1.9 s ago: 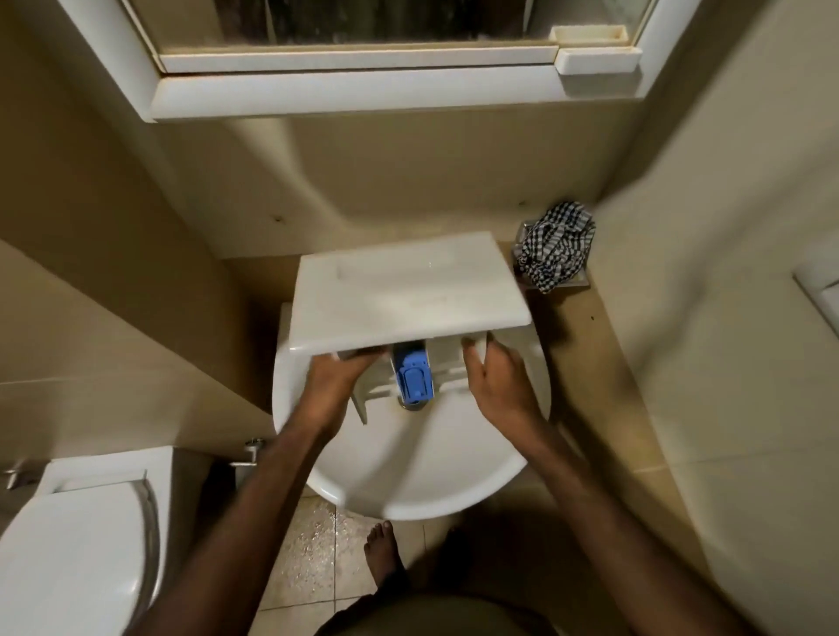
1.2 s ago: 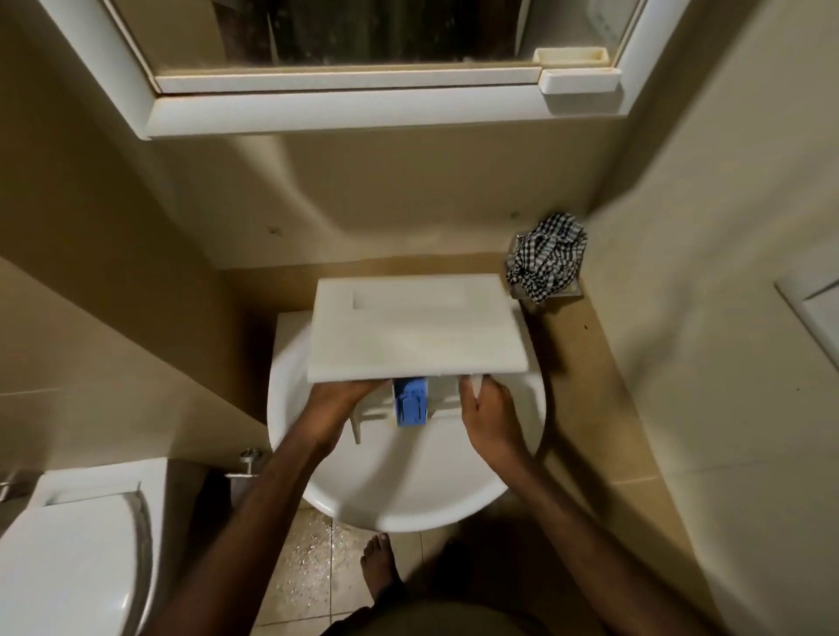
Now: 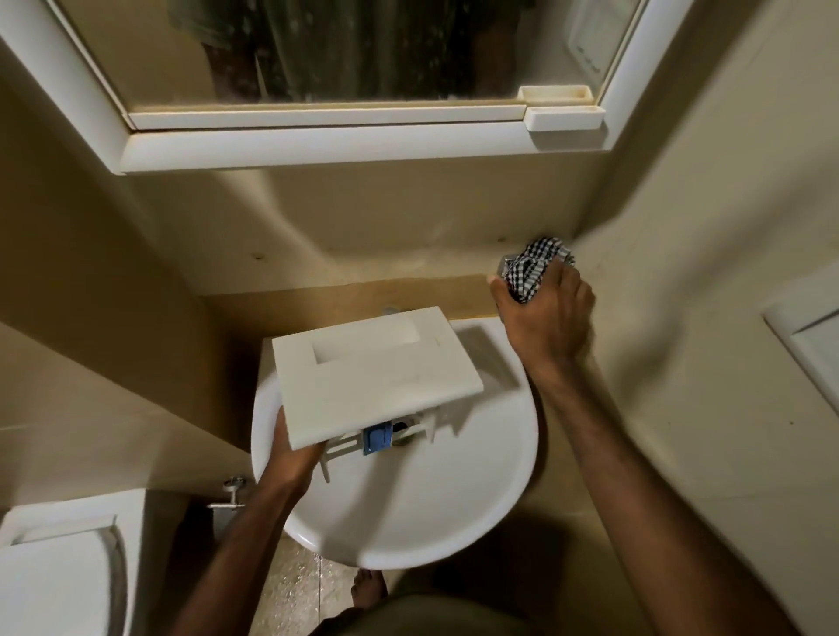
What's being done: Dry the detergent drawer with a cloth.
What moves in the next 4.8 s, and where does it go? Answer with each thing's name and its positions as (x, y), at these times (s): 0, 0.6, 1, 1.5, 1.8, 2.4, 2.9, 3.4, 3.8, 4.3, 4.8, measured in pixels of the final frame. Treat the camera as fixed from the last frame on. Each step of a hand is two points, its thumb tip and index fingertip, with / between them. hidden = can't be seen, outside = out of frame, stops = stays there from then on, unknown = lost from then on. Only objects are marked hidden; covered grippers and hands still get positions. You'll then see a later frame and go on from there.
white detergent drawer with blue insert: (376, 393) (379, 396) (374, 406) (382, 393) (385, 392) (394, 404) (395, 403) (402, 390) (384, 396) (382, 403) (394, 401)
black and white checkered cloth: (535, 269) (563, 284) (425, 379) (350, 426) (375, 398) (367, 387) (377, 376) (308, 418) (414, 358) (369, 384) (354, 388)
left hand: (349, 419)/(344, 394) (349, 434)/(345, 411) (343, 442)/(343, 428) (362, 438)/(362, 408) (375, 419)/(384, 418) (357, 426)/(354, 401) (367, 417)/(366, 406) (391, 396)/(400, 393) (344, 413)/(343, 390) (341, 425)/(346, 401) (355, 421)/(358, 403)
right hand: (498, 281)/(554, 270) (556, 291)/(570, 271) (412, 408)/(425, 363) (350, 453)/(339, 410) (354, 422)/(349, 381) (373, 360)/(358, 348) (378, 359)/(369, 333) (330, 423)/(315, 391) (407, 368)/(403, 340) (359, 371)/(353, 359) (367, 398)/(355, 364)

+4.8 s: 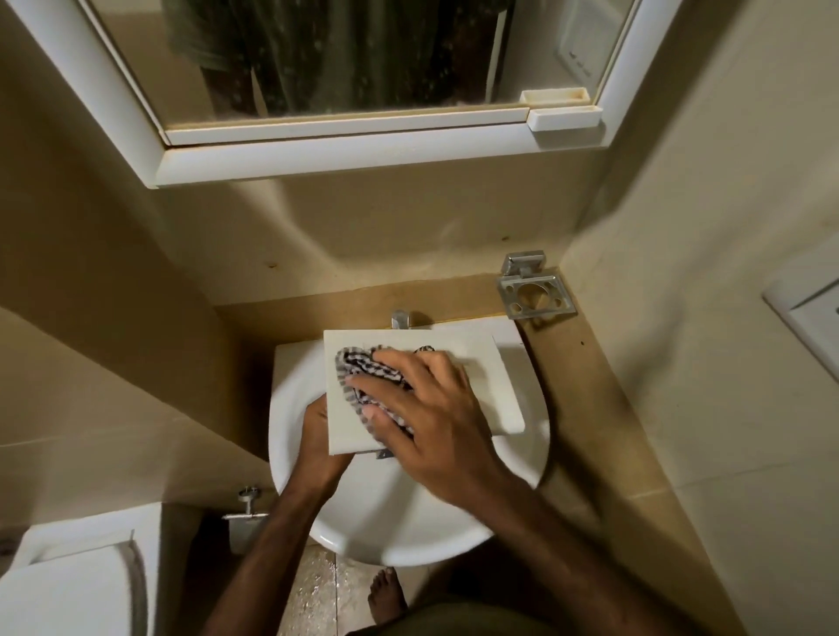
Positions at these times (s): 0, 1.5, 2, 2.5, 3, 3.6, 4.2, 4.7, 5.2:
white detergent drawer with blue insert: (414, 399) (398, 411) (415, 411) (415, 414) (412, 392) (373, 412) (385, 400) (391, 411) (380, 407)
black and white checkered cloth: (378, 386) (488, 368) (353, 327) (426, 379) (456, 345) (508, 336) (489, 331) (419, 372) (427, 435)
left hand: (378, 419)/(379, 401) (353, 423)/(359, 405) (377, 413)/(381, 404) (376, 427)/(387, 415) (386, 396)/(387, 388) (345, 372)/(340, 365) (341, 368)/(360, 369) (353, 357)/(382, 368) (341, 360)/(359, 366)
right hand: (389, 396)/(375, 364) (488, 353)/(502, 334) (356, 334)/(343, 307) (422, 368)/(407, 354) (448, 336)/(447, 313) (512, 325)/(517, 299) (489, 316)/(507, 293) (415, 405)/(427, 364) (426, 426)/(428, 423)

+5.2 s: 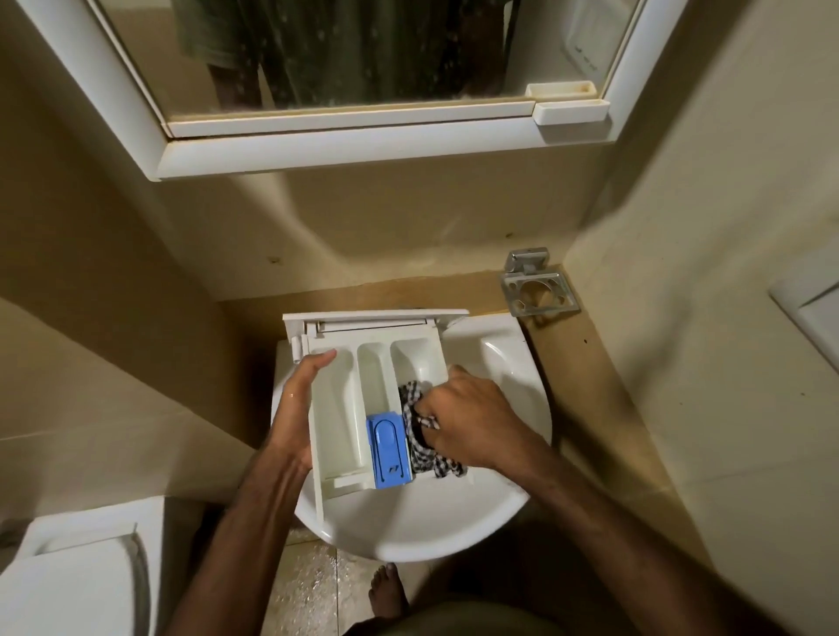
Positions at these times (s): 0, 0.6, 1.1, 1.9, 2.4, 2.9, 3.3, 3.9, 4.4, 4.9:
white detergent drawer with blue insert: (380, 401) (408, 408) (413, 409) (390, 386) (390, 380) (392, 374) (396, 379) (393, 386) (396, 397) (405, 395)
black and white checkered cloth: (427, 430) (453, 445) (436, 400) (422, 369) (431, 409) (460, 355) (445, 325) (408, 366) (398, 366) (401, 384)
left hand: (341, 354)/(359, 361) (365, 366)/(381, 373) (367, 372)/(389, 379) (345, 343)/(367, 356) (347, 340)/(365, 352) (354, 337)/(371, 348) (356, 337)/(375, 349) (357, 344)/(383, 355) (365, 352)/(387, 358) (372, 349)/(395, 357)
right hand: (426, 422)/(428, 418) (450, 399)/(446, 398) (455, 389)/(449, 376) (440, 365)/(432, 340) (437, 397)/(440, 407) (494, 343)/(470, 331) (438, 325)/(458, 301) (400, 368)/(428, 348) (386, 387)/(404, 373) (410, 380)/(414, 366)

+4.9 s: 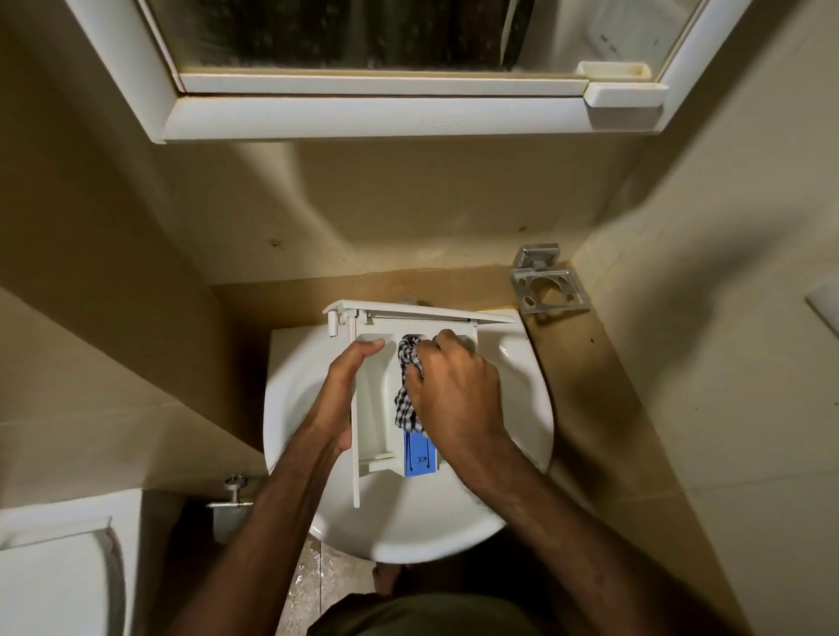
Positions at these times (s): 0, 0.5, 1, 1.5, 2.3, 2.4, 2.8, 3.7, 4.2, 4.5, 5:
white detergent drawer with blue insert: (417, 392) (406, 386) (409, 360) (424, 378) (428, 380) (425, 377) (439, 392) (433, 381) (440, 381) (424, 368) (418, 368)
black and white checkered cloth: (412, 380) (413, 365) (421, 328) (432, 359) (444, 344) (434, 341) (384, 358) (380, 422) (388, 413) (376, 411) (393, 424)
left hand: (383, 342)/(406, 351) (369, 341)/(402, 354) (373, 323)/(395, 326) (390, 332)/(418, 352) (355, 314)/(417, 332) (350, 314)/(408, 330) (369, 317)/(416, 340) (371, 307)/(417, 343) (375, 305)/(423, 354) (364, 291)/(423, 334) (344, 300)/(401, 324)
right hand: (421, 376)/(426, 362) (411, 406)/(413, 358) (412, 366)/(412, 332) (429, 385)/(428, 355) (472, 350)/(473, 327) (479, 350)/(477, 326) (401, 380)/(390, 350) (403, 449)/(393, 421) (408, 376)/(395, 359) (402, 424)/(388, 391) (408, 433)/(402, 394)

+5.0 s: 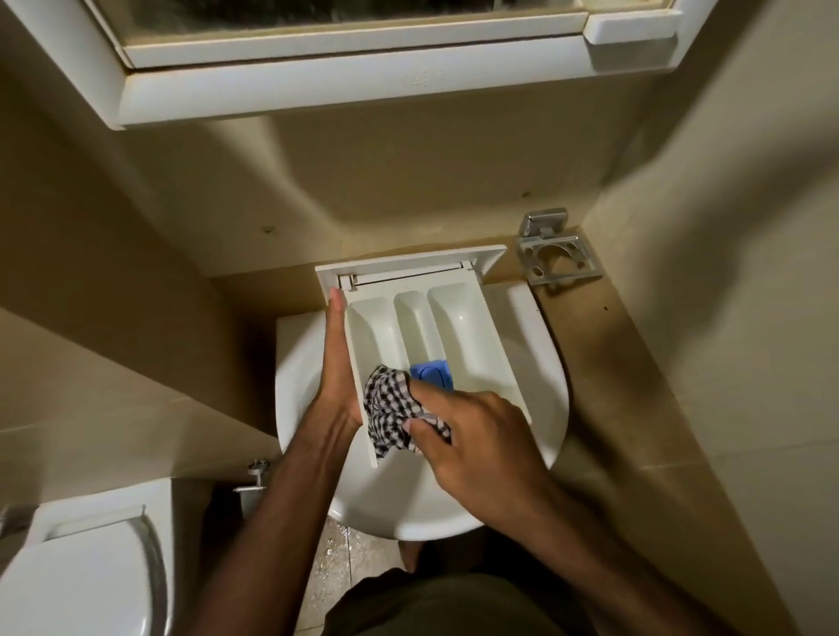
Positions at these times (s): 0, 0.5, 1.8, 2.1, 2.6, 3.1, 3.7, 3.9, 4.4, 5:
white detergent drawer with blue insert: (423, 349) (377, 333) (370, 337) (378, 348) (370, 362) (365, 351) (368, 374) (380, 383) (397, 386) (401, 395)
black and white checkered cloth: (399, 409) (602, 383) (486, 359) (475, 384) (455, 455) (413, 485) (540, 422) (620, 351) (388, 361) (487, 318)
left hand: (341, 284)/(404, 305) (276, 333)/(336, 308) (277, 347)/(324, 324) (275, 346)/(324, 321) (262, 357)/(314, 333) (272, 361)/(324, 332) (262, 352)/(321, 331) (267, 351)/(332, 327) (287, 327)/(366, 309) (294, 333)/(361, 325)
right hand: (414, 418)/(406, 378) (640, 405)/(644, 372) (473, 376)/(483, 341) (456, 401)/(470, 396) (461, 426)/(462, 437) (394, 518)/(397, 484) (570, 410)/(578, 387) (648, 354)/(671, 323) (401, 399)/(404, 354) (493, 329)/(518, 304)

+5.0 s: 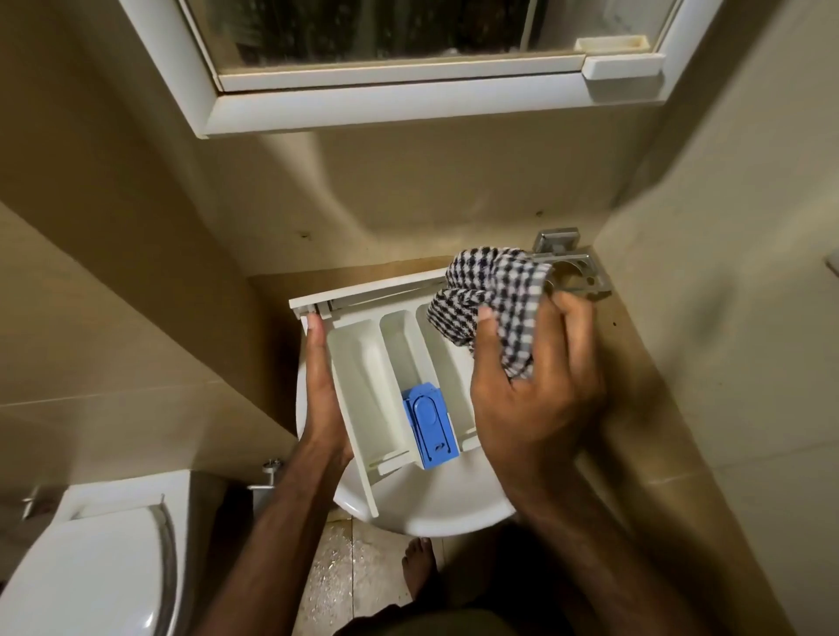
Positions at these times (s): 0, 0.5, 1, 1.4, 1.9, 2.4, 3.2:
black and white checkered cloth: (493, 304) (492, 298) (477, 304) (415, 359) (398, 351) (402, 348) (405, 342)
left hand: (324, 316)/(384, 308) (327, 312)/(382, 306) (334, 316)/(383, 313) (333, 315)/(399, 311) (340, 316)/(402, 317) (350, 320)/(400, 325) (348, 307)/(410, 316)
right hand: (498, 314)/(520, 293) (509, 295)/(533, 269) (502, 299)/(514, 284) (411, 380)/(420, 339) (407, 372)/(399, 343) (416, 385)/(407, 365) (418, 365)/(418, 329)

